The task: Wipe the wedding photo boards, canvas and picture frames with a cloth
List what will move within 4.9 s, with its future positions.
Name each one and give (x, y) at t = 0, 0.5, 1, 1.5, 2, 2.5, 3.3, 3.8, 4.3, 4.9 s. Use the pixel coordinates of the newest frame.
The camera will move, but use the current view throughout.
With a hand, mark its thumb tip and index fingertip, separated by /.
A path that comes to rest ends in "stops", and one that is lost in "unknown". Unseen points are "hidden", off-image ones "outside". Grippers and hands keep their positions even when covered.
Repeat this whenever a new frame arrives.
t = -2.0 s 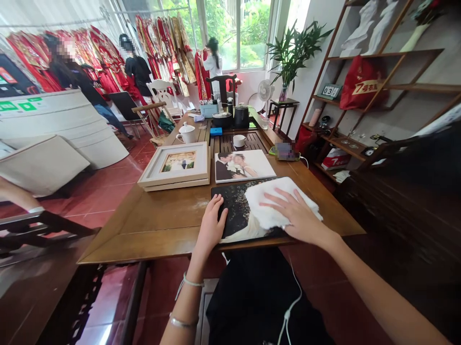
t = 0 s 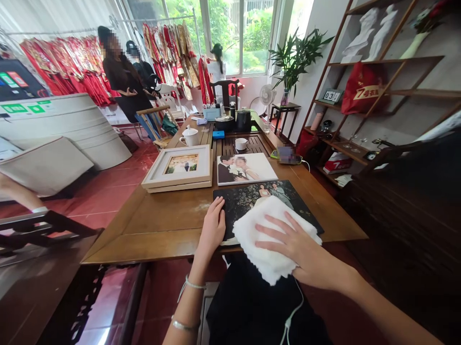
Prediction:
white cleaning cloth: (275, 235) (256, 190) (270, 232) (258, 196) (247, 206) (281, 232) (293, 195) (301, 215) (282, 180) (299, 229)
left hand: (223, 210)/(228, 201) (223, 211)/(229, 201) (224, 210)/(228, 199) (223, 209)/(228, 200) (220, 205)/(218, 193) (227, 211)/(224, 199) (227, 210)/(226, 200) stops
right hand: (297, 262)/(255, 247) (259, 208)/(240, 195) (285, 259)/(246, 238) (267, 214)/(243, 201) (248, 227)/(224, 214) (306, 257)/(263, 242) (301, 215)/(277, 200) (319, 242)/(281, 222) (279, 194)/(268, 183) (321, 261)/(278, 235)

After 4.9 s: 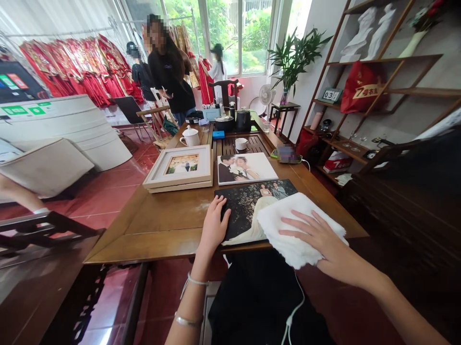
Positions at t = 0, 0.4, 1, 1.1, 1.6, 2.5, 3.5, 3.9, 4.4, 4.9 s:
white cleaning cloth: (299, 227) (283, 185) (286, 231) (292, 233) (281, 183) (289, 202) (284, 238) (273, 203) (259, 197) (281, 238)
right hand: (321, 259)/(279, 234) (285, 201)/(268, 189) (300, 252)/(266, 238) (309, 255)/(275, 243) (284, 201)/(266, 188) (305, 224)/(274, 208) (299, 266)/(263, 246) (280, 225)/(253, 207) (264, 218)/(242, 203) (301, 265)/(260, 244)

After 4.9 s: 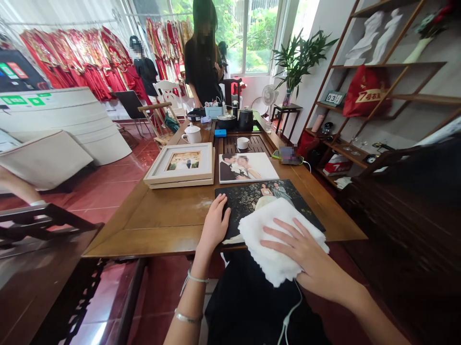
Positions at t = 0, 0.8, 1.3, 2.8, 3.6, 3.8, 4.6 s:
white cleaning cloth: (281, 238) (259, 197) (276, 235) (283, 224) (294, 195) (309, 221) (287, 181)
right hand: (300, 266)/(260, 244) (265, 217)/(242, 203) (298, 264)/(256, 243) (304, 250)/(266, 231) (301, 215)/(277, 196) (324, 250)/(288, 223) (285, 194)/(274, 181)

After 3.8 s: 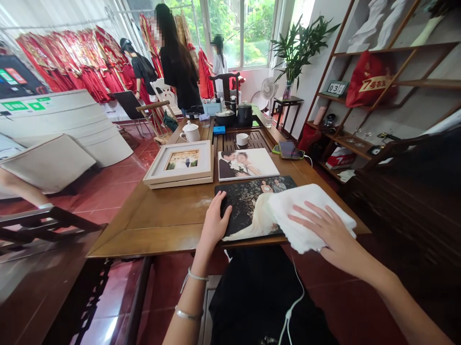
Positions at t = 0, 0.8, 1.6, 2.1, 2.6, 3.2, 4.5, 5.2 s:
white cleaning cloth: (310, 217) (287, 177) (307, 217) (287, 178) (298, 223) (282, 181) (276, 195) (282, 185)
right hand: (326, 245)/(289, 219) (286, 189)/(274, 176) (326, 246)/(286, 223) (290, 195)/(272, 182) (319, 254)/(277, 229) (287, 199)/(267, 185) (284, 215)/(258, 199) (290, 203)/(267, 189)

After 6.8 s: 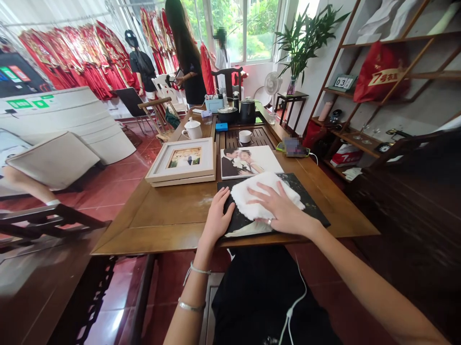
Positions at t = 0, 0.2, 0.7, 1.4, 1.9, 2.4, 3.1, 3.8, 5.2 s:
white cleaning cloth: (265, 195) (279, 220) (272, 184) (282, 222) (262, 186) (255, 208) (292, 178) (310, 211) (296, 215)
left hand: (233, 203)/(234, 190) (233, 203)/(233, 190) (233, 203)/(234, 190) (233, 203)/(233, 191) (234, 202)/(232, 188) (223, 197)/(227, 185) (234, 204)/(234, 193) stops
right hand: (256, 218)/(246, 205) (277, 249)/(261, 235) (265, 202)/(252, 186) (297, 250)/(257, 227) (262, 202)/(242, 189) (260, 236)/(229, 219) (284, 192)/(276, 177) (318, 236)/(285, 211) (309, 244)/(270, 218)

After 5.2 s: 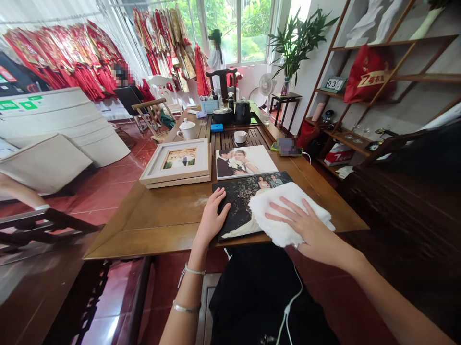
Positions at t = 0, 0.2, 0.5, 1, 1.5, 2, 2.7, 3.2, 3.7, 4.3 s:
white cleaning cloth: (290, 213) (275, 184) (267, 174) (280, 218) (268, 177) (263, 203) (275, 178) (267, 211) (262, 192) (254, 192)
right hand: (303, 241)/(265, 216) (277, 203)/(256, 188) (259, 189)/(248, 176) (299, 245)/(259, 226) (261, 192)/(249, 179) (270, 222)/(242, 204) (269, 195)/(257, 181) (278, 237)/(245, 216) (269, 211)/(244, 196) (259, 212)/(236, 197)

